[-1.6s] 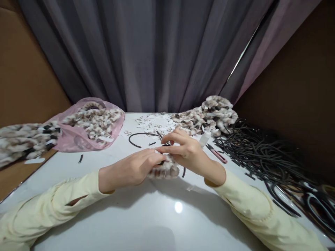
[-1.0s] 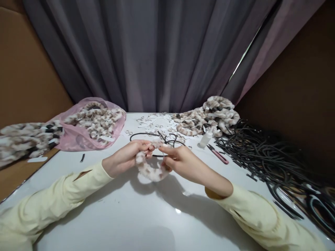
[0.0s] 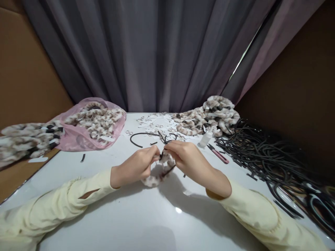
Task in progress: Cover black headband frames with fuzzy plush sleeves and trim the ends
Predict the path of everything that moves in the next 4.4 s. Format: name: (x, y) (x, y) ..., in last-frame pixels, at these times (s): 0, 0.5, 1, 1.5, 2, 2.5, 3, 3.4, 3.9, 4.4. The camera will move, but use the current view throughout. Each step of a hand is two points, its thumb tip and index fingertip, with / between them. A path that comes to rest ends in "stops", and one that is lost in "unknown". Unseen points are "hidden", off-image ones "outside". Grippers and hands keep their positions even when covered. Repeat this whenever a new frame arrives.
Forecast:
white and brown plush loop: (159, 172) (164, 179) (165, 170) (163, 173) (162, 174) (152, 177) (152, 164) (154, 161) (155, 180) (157, 179)
black cord strip: (163, 155) (180, 172) (169, 149) (160, 158) (162, 155) (154, 155) (153, 153) (154, 160) (171, 161) (161, 158)
left hand: (154, 158)/(157, 160) (154, 170)/(167, 168) (157, 167)/(157, 170) (162, 171)/(158, 171) (154, 161)/(159, 164) (154, 142)/(149, 150) (152, 143)/(148, 149) (148, 148)/(156, 147) (156, 152)/(157, 158) (154, 159)/(158, 162)
right hand: (172, 154)/(166, 159) (166, 154)/(162, 157) (179, 145)/(172, 147) (169, 166)/(166, 171) (173, 158)/(167, 162) (164, 163)/(155, 160) (153, 158)/(157, 167) (163, 167)/(171, 177) (167, 147)/(164, 153) (162, 147)/(159, 152)

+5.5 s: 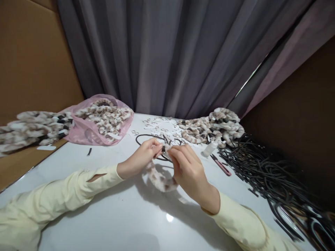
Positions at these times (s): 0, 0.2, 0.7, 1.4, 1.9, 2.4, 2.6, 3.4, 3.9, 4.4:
white and brown plush loop: (161, 174) (159, 166) (158, 169) (163, 177) (163, 179) (163, 173) (169, 167) (167, 169) (164, 169) (165, 173)
black cord strip: (164, 150) (161, 151) (161, 159) (167, 156) (169, 157) (168, 154) (166, 159) (169, 162) (166, 154) hidden
left hand: (165, 144)/(159, 150) (164, 144)/(155, 149) (161, 149)/(158, 155) (166, 152)/(166, 152) (165, 155)/(168, 151) (162, 154)/(163, 163) (165, 166)/(166, 172) (161, 162)/(172, 163) (168, 148)/(161, 155) (171, 150)/(163, 158)
right hand: (173, 156)/(165, 155) (164, 161)/(159, 158) (163, 162)/(173, 174) (171, 150)/(170, 155) (168, 149)/(168, 153) (171, 148)/(170, 149) (168, 171)/(168, 164) (180, 165)/(170, 167) (173, 159)/(166, 152) (171, 158)/(169, 161)

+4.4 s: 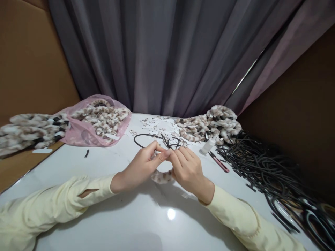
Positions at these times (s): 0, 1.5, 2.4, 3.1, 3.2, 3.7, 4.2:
white and brown plush loop: (164, 173) (156, 170) (162, 181) (157, 168) (157, 168) (157, 166) (156, 165)
left hand: (169, 149)/(161, 157) (159, 148)/(155, 155) (165, 155)/(159, 162) (160, 149)/(154, 156) (160, 150)/(154, 155) (160, 151)/(154, 155) (160, 153)/(155, 154)
right hand: (170, 157)/(168, 160) (164, 166)/(169, 175) (168, 150)/(167, 155) (165, 168)/(160, 159) (164, 167)/(160, 159) (167, 166)/(163, 158) (164, 160)/(159, 163)

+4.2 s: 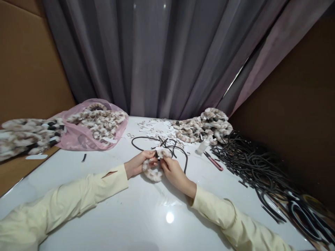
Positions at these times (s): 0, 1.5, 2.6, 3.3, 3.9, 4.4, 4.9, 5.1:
white and brown plush loop: (155, 167) (156, 173) (163, 177) (160, 172) (158, 164) (158, 168) (161, 167) (164, 166)
black cord strip: (158, 156) (159, 160) (164, 167) (161, 159) (160, 155) (163, 156) (165, 159) (165, 159)
left hand: (159, 155)/(153, 156) (159, 152)/(155, 155) (162, 157)/(160, 160) (163, 154)/(156, 158) (159, 152)/(156, 153) (163, 155)/(159, 156) (164, 154)/(160, 157) (161, 158)/(160, 161)
right hand: (162, 161)/(157, 164) (158, 162)/(157, 171) (170, 158)/(166, 160) (168, 160)/(165, 161) (163, 161)/(164, 157) (162, 162)/(160, 159) (162, 161)/(161, 172) (160, 163)/(164, 177)

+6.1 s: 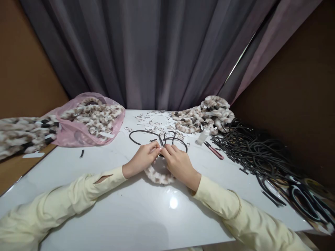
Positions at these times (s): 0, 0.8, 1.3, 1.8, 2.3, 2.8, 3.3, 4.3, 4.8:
white and brown plush loop: (161, 172) (164, 181) (165, 182) (161, 175) (161, 168) (163, 168) (161, 163) (157, 167) (157, 167)
black cord strip: (161, 155) (167, 161) (168, 161) (165, 156) (164, 153) (167, 154) (169, 152) (164, 155) (165, 157)
left hand: (162, 148)/(160, 154) (162, 161)/(166, 161) (161, 164)/(162, 168) (162, 158)/(162, 158) (165, 153)/(166, 159) (162, 156)/(166, 156) (164, 152)/(165, 152) (166, 159)/(168, 158) (166, 160)/(170, 156)
right hand: (167, 156)/(162, 154) (162, 152)/(165, 161) (162, 154)/(166, 165) (165, 156)/(166, 163) (167, 155)/(160, 152) (166, 154)/(162, 151) (170, 154)/(166, 153) (167, 161)/(160, 152) (168, 162)/(162, 152)

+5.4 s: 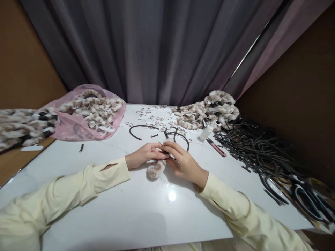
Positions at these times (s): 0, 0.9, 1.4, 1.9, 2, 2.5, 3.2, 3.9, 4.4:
left hand: (168, 156)/(169, 152) (163, 155)/(166, 155) (164, 155)/(169, 154) (165, 153)/(169, 152) (165, 153)/(169, 152) (165, 152)/(168, 152) (164, 152)/(168, 152) (164, 156)/(170, 147) (163, 154)/(169, 143)
right hand: (170, 159)/(160, 151) (167, 160)/(163, 157) (166, 161)/(163, 152) (169, 157)/(165, 150) (169, 156)/(165, 150) (170, 156)/(164, 151) (170, 156)/(163, 153) (174, 165)/(163, 151) (170, 155)/(164, 153)

